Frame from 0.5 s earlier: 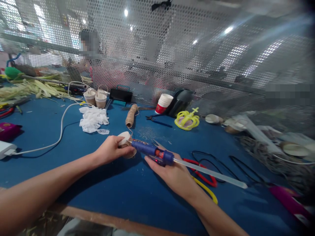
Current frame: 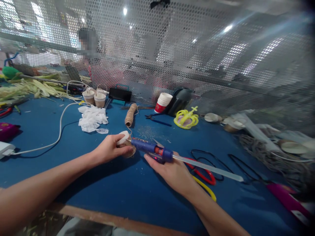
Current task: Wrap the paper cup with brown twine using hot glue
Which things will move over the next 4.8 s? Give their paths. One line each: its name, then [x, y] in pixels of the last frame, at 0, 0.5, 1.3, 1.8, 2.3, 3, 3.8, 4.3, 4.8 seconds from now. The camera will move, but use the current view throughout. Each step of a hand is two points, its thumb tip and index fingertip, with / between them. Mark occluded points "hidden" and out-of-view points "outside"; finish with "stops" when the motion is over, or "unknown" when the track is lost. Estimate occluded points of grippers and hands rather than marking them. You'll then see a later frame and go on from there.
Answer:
blue hot glue gun: [154, 150] [153, 153] [155, 149] [155, 149] [151, 155] [149, 155] [157, 145] stops
right hand: [150, 156]/[145, 157] [150, 158]/[144, 158] [151, 158]/[143, 158] [149, 157]/[143, 157] [146, 157]/[143, 159] [145, 160]/[142, 161] [150, 155]/[147, 156] [149, 153]/[153, 163] [149, 155]/[151, 164]

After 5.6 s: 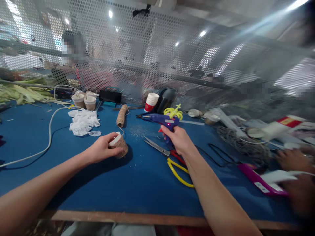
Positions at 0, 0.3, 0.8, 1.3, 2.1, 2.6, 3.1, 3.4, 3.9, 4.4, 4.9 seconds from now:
twine-wrapped paper cup: [120, 146] [120, 146] [118, 139] [117, 140] [123, 154] [124, 155] [125, 157] [126, 158] [126, 159] [126, 159] [126, 148]
blue hot glue gun: [163, 122] [159, 131] [156, 132] stops
brown twine strand: [122, 131] [122, 131] [122, 131] [122, 131] [132, 136] [132, 136] [132, 137] [131, 137] [130, 137] [130, 137] [129, 133]
left hand: [123, 150]/[121, 143] [123, 149]/[121, 143] [121, 139]/[118, 138] [122, 141]/[117, 141] [127, 159]/[123, 157] [128, 161]/[124, 158] [128, 163]/[124, 160] [128, 165]/[125, 161] [128, 166]/[125, 163] [128, 167]/[125, 163] [125, 156]/[123, 151]
right hand: [159, 126]/[160, 131] [156, 128]/[157, 133] [121, 155]/[120, 143] [123, 154]/[124, 153] [138, 140]/[139, 144] [137, 141]/[138, 145] [134, 143]/[136, 147] [133, 144]/[135, 149] [133, 145]/[133, 149] [132, 145]/[133, 149] [134, 141]/[134, 142]

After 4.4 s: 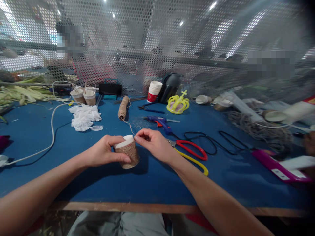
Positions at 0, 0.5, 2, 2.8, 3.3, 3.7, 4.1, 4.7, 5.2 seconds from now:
twine-wrapped paper cup: [128, 152] [128, 141] [133, 150] [132, 149] [132, 149] [131, 150] [131, 151] [130, 153] [129, 153]
brown twine strand: [132, 130] [130, 126] [127, 129] [129, 128] [129, 128] [128, 128] [127, 128] [125, 131] [124, 131]
left hand: [130, 160]/[128, 156] [127, 149]/[125, 144] [131, 150]/[128, 152] [130, 150]/[127, 153] [130, 149]/[126, 153] [128, 144]/[126, 151] [127, 146]/[126, 152] [127, 142]/[127, 151] [128, 147]/[127, 152]
right hand: [134, 137]/[135, 141] [135, 133]/[136, 134] [133, 138]/[135, 141] [134, 138]/[136, 140] [134, 138]/[136, 141] [133, 139]/[135, 142] [134, 137]/[133, 137] [131, 144]/[129, 137] [130, 145]/[127, 138]

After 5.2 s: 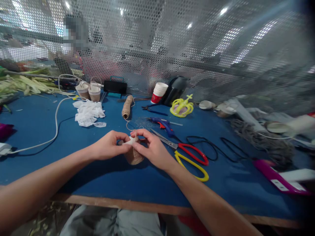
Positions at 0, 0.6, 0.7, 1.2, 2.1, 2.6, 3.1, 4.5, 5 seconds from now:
twine-wrapped paper cup: [133, 151] [151, 180] [152, 191] [143, 144] [135, 141] stops
blue hot glue gun: [164, 124] [164, 124] [164, 124] [163, 122] [169, 133] [161, 145] [163, 144] [166, 142] [164, 145]
brown twine strand: [129, 129] [122, 143] [124, 150] [127, 132] [126, 126] [126, 126] [127, 125] [122, 124] [123, 124]
left hand: [132, 146]/[130, 150] [139, 181]/[139, 184] [139, 189]/[139, 193] [132, 148]/[130, 149] [130, 142]/[127, 143] stops
right hand: [134, 144]/[131, 137] [113, 134]/[112, 139] [112, 142]/[112, 145] [156, 122]/[158, 120] [160, 140]/[159, 143] [159, 154]/[151, 154] [165, 153]/[154, 151] stops

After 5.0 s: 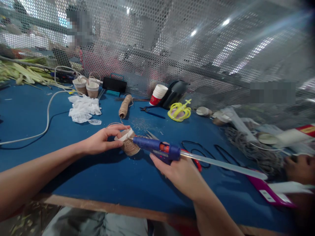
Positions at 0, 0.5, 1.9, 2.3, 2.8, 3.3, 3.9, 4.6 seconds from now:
blue hot glue gun: [159, 148] [155, 151] [163, 145] [161, 147] [162, 146] [160, 150] [155, 152] [164, 143]
right hand: [161, 156]/[149, 155] [152, 158]/[146, 157] [155, 152]/[165, 164] [155, 153]/[157, 160] [156, 153]/[156, 158] [155, 155]/[153, 160] [151, 158]/[151, 161] [156, 150]/[167, 164]

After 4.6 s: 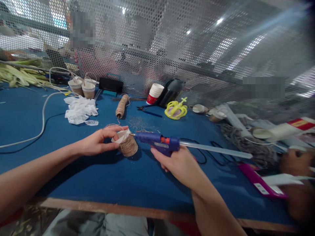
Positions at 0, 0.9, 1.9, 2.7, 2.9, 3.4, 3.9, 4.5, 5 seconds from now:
twine-wrapped paper cup: [127, 143] [127, 143] [127, 143] [127, 142] [126, 140] [124, 137] [126, 145] [129, 151] [131, 152]
blue hot glue gun: [160, 142] [160, 141] [159, 141] [162, 135] [165, 123] [152, 122] [156, 123] stops
brown twine strand: [116, 124] [116, 124] [116, 124] [115, 123] [114, 122] [112, 119] [115, 120] [135, 128] [137, 129]
left hand: [119, 145]/[116, 147] [119, 146]/[115, 147] [119, 146]/[115, 147] [120, 144]/[115, 146] [119, 141]/[113, 143] [119, 140]/[113, 141] [120, 144]/[116, 146] [121, 148]/[115, 151] [119, 149]/[115, 154]
right hand: [153, 148]/[163, 161] [152, 148]/[163, 161] [152, 148]/[162, 160] [154, 144]/[155, 145] [158, 127]/[161, 132] [151, 120]/[152, 120] [123, 125]/[124, 130] [137, 130]/[139, 134] [138, 131]/[140, 136]

